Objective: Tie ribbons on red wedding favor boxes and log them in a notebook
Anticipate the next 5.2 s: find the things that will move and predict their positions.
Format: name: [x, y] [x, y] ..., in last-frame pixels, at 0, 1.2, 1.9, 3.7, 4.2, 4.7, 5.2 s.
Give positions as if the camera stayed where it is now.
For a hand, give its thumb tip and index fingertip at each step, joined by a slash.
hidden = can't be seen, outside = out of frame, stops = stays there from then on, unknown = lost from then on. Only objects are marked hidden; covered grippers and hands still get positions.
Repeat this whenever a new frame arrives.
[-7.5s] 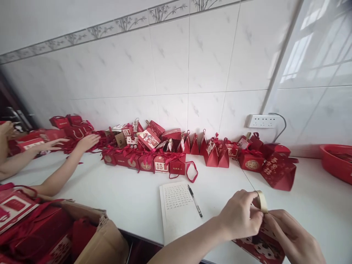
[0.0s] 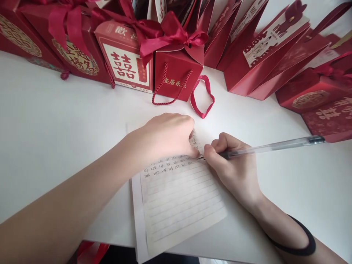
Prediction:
black and clear pen: [264, 148] [264, 150] [238, 152] [196, 146] stops
right hand: [206, 147]/[225, 160] [207, 150]/[227, 163] [223, 131]/[216, 126] [219, 129]/[210, 129] [222, 128]/[212, 130] stops

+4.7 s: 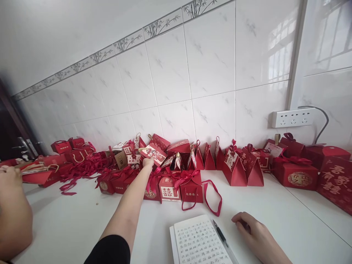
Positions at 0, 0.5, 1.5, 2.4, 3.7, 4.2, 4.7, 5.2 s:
red illustrated favor box with gold loop handle: [154, 154] [154, 147] [278, 222] [261, 222] [260, 229] [262, 232] stops
left hand: [151, 154]/[149, 156] [150, 149]/[150, 151] [254, 212]/[250, 214] [252, 187]/[250, 184] [256, 189]/[256, 185] [263, 192]/[257, 197] [262, 192]/[267, 194] [251, 205]/[266, 180]
right hand: [237, 221]/[233, 224] [238, 222]/[233, 224] [343, 204]/[312, 195] [273, 200]/[275, 190] [268, 207]/[271, 209] [267, 206]/[270, 210] [269, 207]/[265, 206] [268, 207]/[263, 206]

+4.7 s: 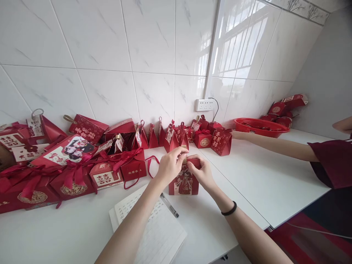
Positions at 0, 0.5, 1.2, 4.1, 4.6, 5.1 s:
left hand: [185, 153]/[188, 154] [179, 165]/[188, 145] [181, 160]/[188, 150] unknown

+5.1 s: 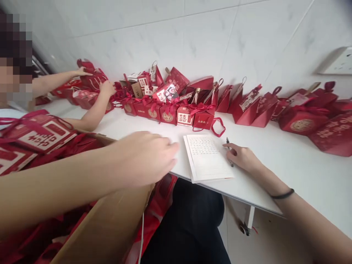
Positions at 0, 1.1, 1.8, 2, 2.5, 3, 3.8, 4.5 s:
black and clear pen: [229, 152] [244, 137] [240, 141] [240, 141] [241, 141] [243, 143] [230, 154] [230, 154]
left hand: [164, 163]/[159, 165] [218, 149]/[214, 141] [220, 150]/[215, 141] [221, 151]/[215, 141] [221, 151]/[215, 141] [214, 141]/[214, 140] [184, 112]/[185, 107] [223, 139]/[232, 139]
right hand: [229, 152]/[223, 148] [228, 136]/[235, 143] [222, 147]/[231, 150] [223, 147]/[232, 150] [223, 147]/[232, 150] [233, 137]/[231, 137] [236, 138]/[230, 139] [252, 95]/[256, 95]

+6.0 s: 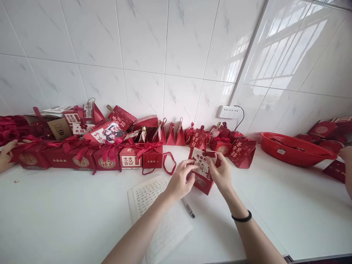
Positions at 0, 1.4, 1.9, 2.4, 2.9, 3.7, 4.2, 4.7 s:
red triangular favor box with window and white tag: [202, 169] [195, 175] [195, 175] [195, 176] [194, 175] [167, 153] hidden hidden
left hand: [192, 174]/[200, 169] [195, 157]/[202, 152] [194, 158]/[203, 151] [193, 158]/[203, 151] [183, 177]/[182, 156] [151, 143]/[153, 147] unknown
right hand: [208, 156]/[209, 157] [202, 158]/[201, 157] [202, 159]/[200, 155] [202, 159]/[204, 159] [207, 156]/[205, 158] [202, 165]/[201, 164] unknown

